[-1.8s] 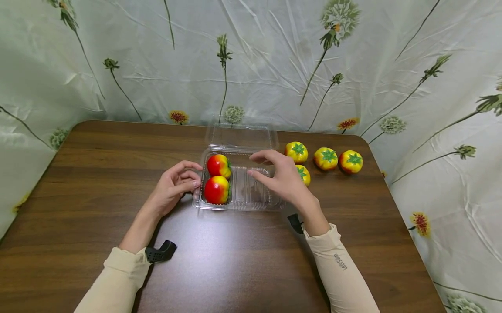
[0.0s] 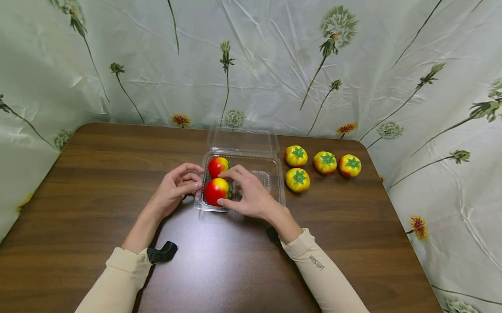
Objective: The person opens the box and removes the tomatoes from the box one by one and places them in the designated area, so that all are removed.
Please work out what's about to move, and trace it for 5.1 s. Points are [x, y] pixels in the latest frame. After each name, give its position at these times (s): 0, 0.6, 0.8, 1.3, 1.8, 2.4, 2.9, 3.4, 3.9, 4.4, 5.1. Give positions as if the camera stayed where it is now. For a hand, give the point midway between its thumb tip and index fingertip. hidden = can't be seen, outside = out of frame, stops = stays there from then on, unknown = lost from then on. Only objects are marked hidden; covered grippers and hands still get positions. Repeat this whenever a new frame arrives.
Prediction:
red and yellow tomato: [217, 192] [219, 192] [219, 191] [220, 189] [222, 185] [228, 179] [232, 178] [235, 176] [242, 171] [247, 168] [260, 164]
right hand: [216, 190] [219, 191] [218, 190] [217, 189] [219, 185] [223, 179] [223, 178] [227, 176] [233, 172] [238, 167] [252, 162]

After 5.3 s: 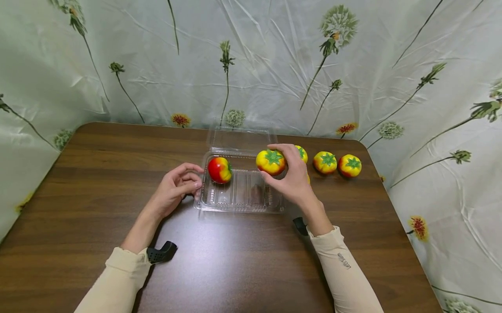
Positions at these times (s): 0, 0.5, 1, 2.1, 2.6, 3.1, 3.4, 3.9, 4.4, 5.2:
red and yellow tomato: [271, 162] [307, 160] [329, 166] [325, 177] stops
right hand: [263, 160] [301, 158] [323, 164] [323, 176] [318, 178] [318, 177] [318, 177] [318, 175] stops

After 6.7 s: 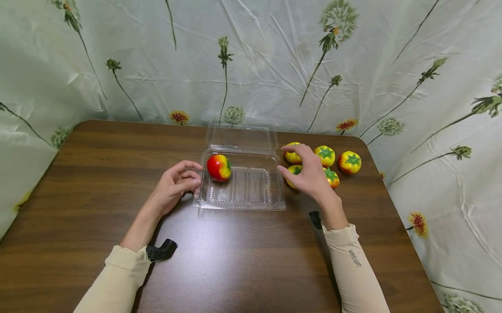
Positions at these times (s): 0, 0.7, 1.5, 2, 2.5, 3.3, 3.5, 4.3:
right hand: [279, 159] [252, 148] [246, 151] [252, 153] [241, 153] [221, 164] [219, 167] [216, 175]

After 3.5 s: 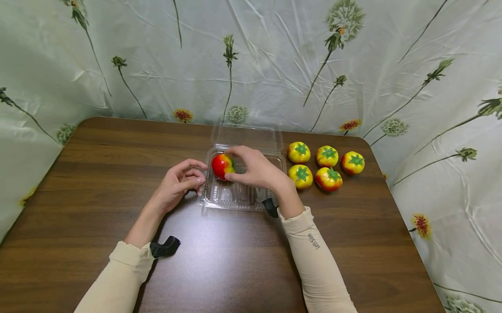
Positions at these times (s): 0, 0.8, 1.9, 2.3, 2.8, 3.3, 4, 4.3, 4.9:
red and yellow tomato: [223, 167] [223, 174] [222, 185] [226, 174] [231, 163] [236, 159] [244, 157] [252, 157] [275, 155]
right hand: [223, 165] [219, 173] [216, 185] [219, 173] [225, 162] [228, 158] [238, 157] [245, 157] [268, 155]

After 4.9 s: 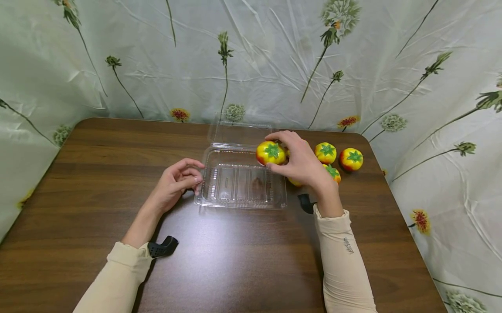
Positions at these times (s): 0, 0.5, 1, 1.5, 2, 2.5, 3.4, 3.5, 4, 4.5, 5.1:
red and yellow tomato: [271, 153] [292, 153] [308, 155] [328, 155] [349, 157] [361, 161] [355, 169] stops
right hand: [265, 153] [286, 152] [303, 153] [325, 153] [345, 155] [357, 158] [352, 168] stops

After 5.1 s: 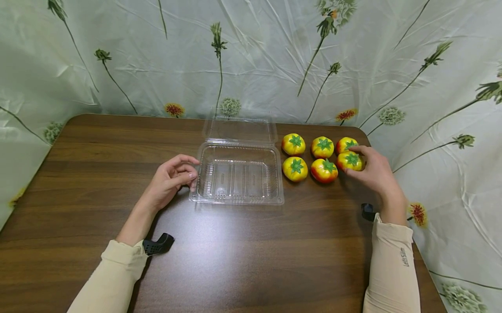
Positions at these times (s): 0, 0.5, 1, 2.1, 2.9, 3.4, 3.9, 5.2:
red and yellow tomato: [351, 162] [351, 167] [350, 172] stops
right hand: [347, 160] [347, 164] [347, 170] [347, 168] [346, 154] [342, 147] [329, 147] [310, 152]

